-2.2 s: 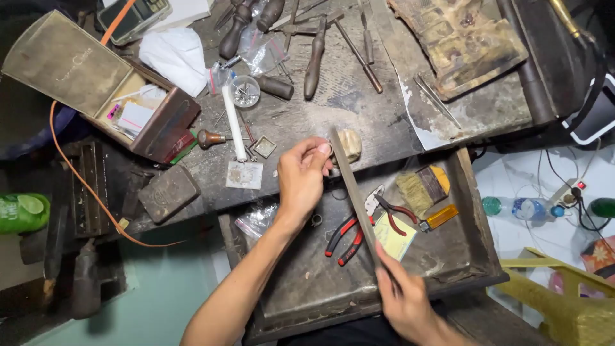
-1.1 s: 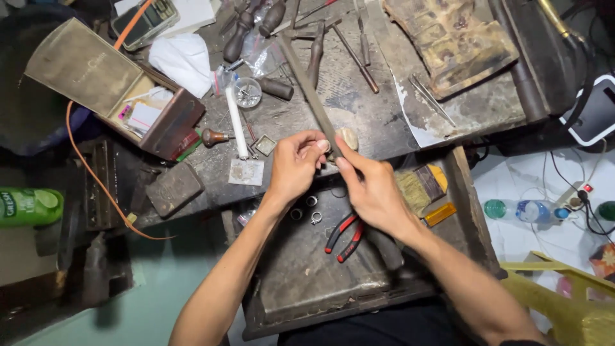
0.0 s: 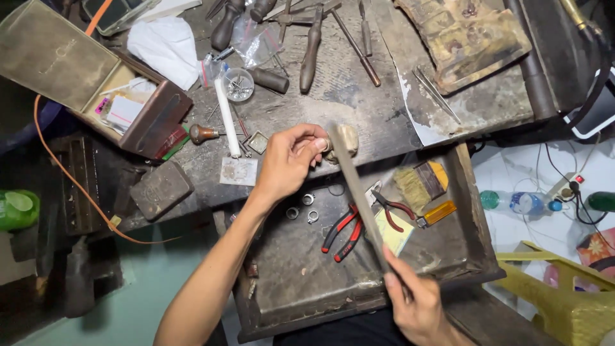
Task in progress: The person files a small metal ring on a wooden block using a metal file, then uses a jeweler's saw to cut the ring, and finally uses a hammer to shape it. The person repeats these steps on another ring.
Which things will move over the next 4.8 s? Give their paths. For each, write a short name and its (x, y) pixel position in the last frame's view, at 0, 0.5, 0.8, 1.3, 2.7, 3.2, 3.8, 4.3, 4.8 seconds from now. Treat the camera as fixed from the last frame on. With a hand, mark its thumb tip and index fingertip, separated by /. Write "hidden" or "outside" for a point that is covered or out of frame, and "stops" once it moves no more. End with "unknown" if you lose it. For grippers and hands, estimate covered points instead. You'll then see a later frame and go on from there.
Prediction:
large flat metal file: (376, 242) (344, 159) (365, 209) (369, 234) (342, 158) (348, 170) (376, 241) (351, 153) (405, 195)
small silver ring: (326, 145) (324, 146) (326, 146) (327, 144) (325, 147) (324, 146) (326, 147) (325, 152) (321, 175)
left hand: (323, 142)/(327, 138) (324, 143)/(323, 141) (323, 144)/(327, 138) (324, 142)/(325, 140) (325, 143)/(326, 139) (326, 142)/(329, 139) (323, 145)/(326, 138) (320, 155)/(325, 139) (324, 186)/(317, 150)
right hand: (388, 279)/(388, 249) (348, 177)/(341, 145) (375, 247)/(375, 215) (377, 269)/(375, 240) (355, 194)/(349, 165) (358, 203)/(354, 173) (385, 270)/(380, 247) (362, 194)/(355, 167) (399, 219)/(413, 188)

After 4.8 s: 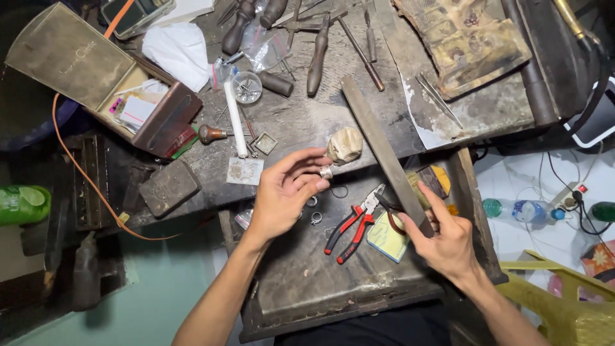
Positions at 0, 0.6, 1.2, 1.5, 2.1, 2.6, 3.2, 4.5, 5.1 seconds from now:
large flat metal file: (407, 195) (405, 193) (401, 195) (383, 221) (354, 183) (379, 236) (355, 166) (351, 163) (364, 198)
small silver ring: (326, 173) (330, 172) (332, 154) (330, 145) stops
left hand: (329, 184)/(323, 149) (329, 179)/(330, 159) (333, 157)/(333, 146) (333, 150)/(329, 138) (329, 142)/(327, 135) (327, 142)/(326, 138) (330, 143)/(327, 138) (328, 143)/(326, 139) (330, 145)/(323, 146)
right hand: (402, 219)/(415, 189) (402, 218)/(415, 190) (400, 216)/(401, 185) (391, 253)/(391, 225) (356, 198)/(351, 177) (384, 262)/(380, 242) (361, 197)/(356, 175) (352, 169)/(342, 149) (369, 220)/(367, 193)

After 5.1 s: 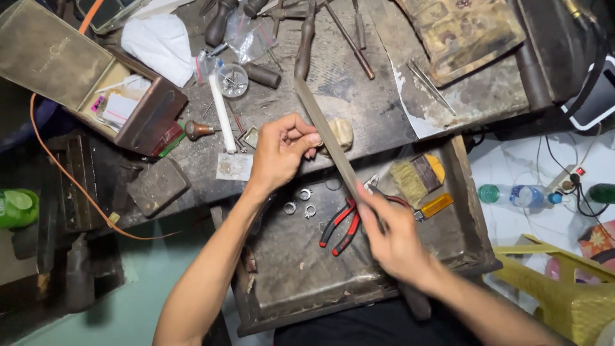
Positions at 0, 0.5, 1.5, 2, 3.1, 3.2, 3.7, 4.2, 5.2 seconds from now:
large flat metal file: (356, 190) (377, 230) (424, 238) (416, 235) (410, 250) (410, 257) (369, 31) (304, 4) (281, 14)
small silver ring: (319, 140) (322, 140) (303, 161) (297, 159) (270, 161) (268, 160) (288, 165) (291, 170) (291, 169)
left hand: (320, 137)/(313, 139) (321, 137)/(308, 141) (300, 165)/(298, 152) (291, 168)/(295, 148) (276, 167)/(256, 155) (275, 166)/(265, 151) (295, 172)/(287, 156) (297, 177)/(291, 164) (298, 179)/(288, 162)
right hand: (361, 212)/(358, 186) (382, 254)/(384, 226) (435, 264)/(435, 228) (425, 254)/(418, 222) (424, 276)/(411, 241) (431, 287)/(417, 253) (360, 31)/(365, 21) outside (316, 23)/(326, 2)

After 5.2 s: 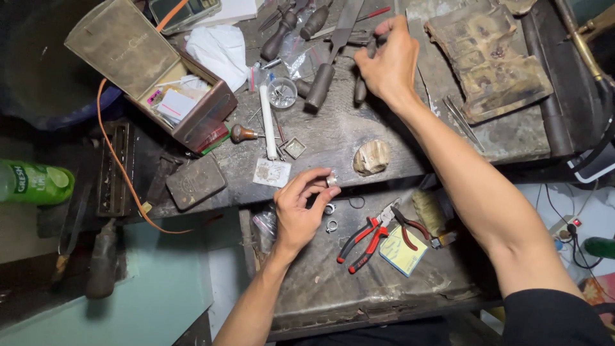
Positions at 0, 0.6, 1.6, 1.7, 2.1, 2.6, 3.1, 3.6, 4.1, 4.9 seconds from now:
small silver ring: (332, 180) (334, 174) (366, 132) stops
jeweler's saw with wooden handle: (370, 45) (417, 115) (407, 168) (403, 168) (386, 167) (380, 170) stops
left hand: (337, 189)/(330, 173) (331, 182)/(331, 162) (359, 132)/(366, 127) (360, 134)/(364, 126) (361, 128)/(367, 121) (361, 132)/(364, 128) (360, 133)/(364, 131) stops
right hand: (366, 52)/(379, 36) (439, 122)/(452, 93) (401, 214)/(405, 186) (401, 211)/(405, 186) (387, 203)/(387, 188) (382, 201)/(382, 180) (381, 198)/(381, 179) (381, 198)/(380, 179) (381, 200)/(380, 180) (382, 198)/(377, 186)

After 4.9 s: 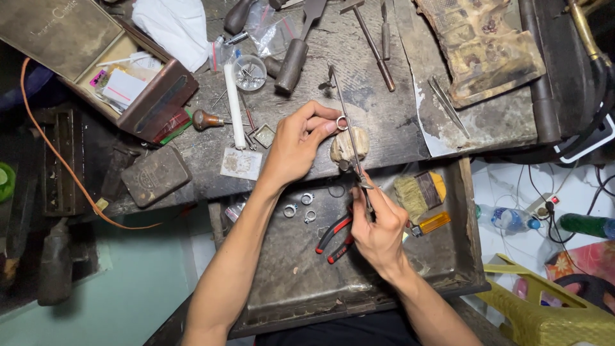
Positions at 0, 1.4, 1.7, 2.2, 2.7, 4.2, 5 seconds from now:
jeweler's saw with wooden handle: (356, 161) (355, 170) (352, 172) (364, 175) (358, 160) (362, 158) (356, 156)
left hand: (333, 124)/(337, 114) (344, 127)/(341, 126) (336, 128)/(335, 132) (338, 129)/(336, 131) (344, 129)/(344, 126) stops
right hand: (360, 191)/(354, 178) (368, 208)/(365, 180) (366, 209)/(367, 183) (367, 212)/(373, 188) (363, 194)/(356, 187) (360, 188)/(352, 204) (361, 193)/(354, 188)

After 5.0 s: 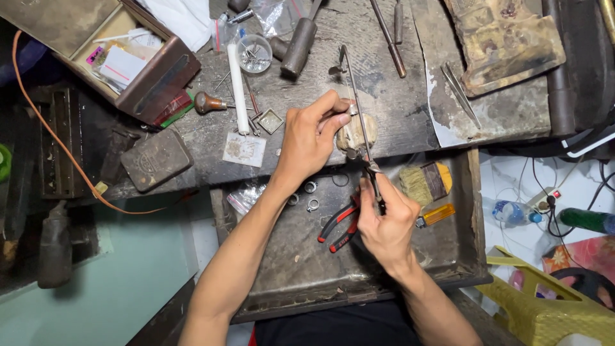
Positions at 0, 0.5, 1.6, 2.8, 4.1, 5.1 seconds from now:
small silver ring: (353, 110) (351, 110) (349, 154) (352, 166) (350, 112) (351, 111)
jeweler's saw with wooden handle: (363, 144) (361, 154) (409, 112) (420, 121) (363, 149) (348, 154)
left hand: (351, 116)/(349, 113) (350, 117)/(347, 114) (356, 164)/(349, 144) (366, 170)/(353, 161) (346, 118)/(342, 119) (337, 116)/(345, 109)
right hand: (367, 183)/(361, 178) (366, 191)/(364, 168) (364, 160)/(372, 140) (380, 161)/(388, 136) (372, 182)/(371, 158) (369, 185)/(370, 162)

